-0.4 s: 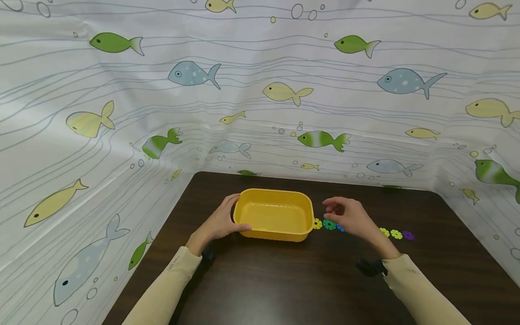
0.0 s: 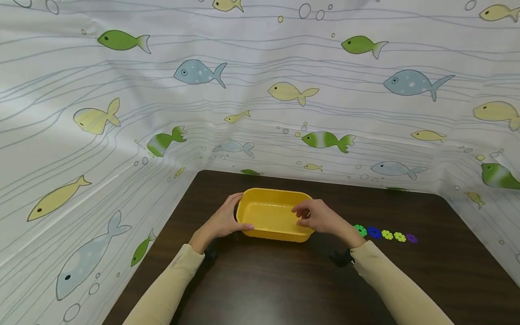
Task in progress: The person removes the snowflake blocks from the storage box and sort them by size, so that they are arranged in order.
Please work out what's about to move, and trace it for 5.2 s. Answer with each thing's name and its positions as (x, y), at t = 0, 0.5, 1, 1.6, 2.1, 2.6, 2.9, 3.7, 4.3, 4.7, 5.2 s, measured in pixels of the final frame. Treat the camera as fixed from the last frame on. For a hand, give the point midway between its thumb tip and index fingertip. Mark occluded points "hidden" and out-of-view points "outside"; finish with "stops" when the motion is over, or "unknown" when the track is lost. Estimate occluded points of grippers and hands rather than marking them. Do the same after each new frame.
yellow snowflake block: hidden hidden hidden hidden hidden (263, 228) (264, 227) (280, 214) (313, 218) (344, 222) (389, 226)
right hand: (292, 219) (282, 231) (266, 231) (256, 232) (259, 231) (259, 232) (260, 230) (275, 218) (310, 221) (340, 225) (387, 228)

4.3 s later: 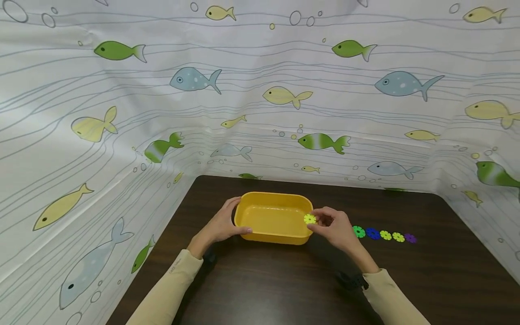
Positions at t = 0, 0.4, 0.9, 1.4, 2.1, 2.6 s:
yellow snowflake block: (310, 219) (340, 223) (386, 226) (416, 233) (422, 237) (423, 238)
right hand: (306, 223) (337, 226) (384, 228) (414, 234) (424, 238) (423, 238)

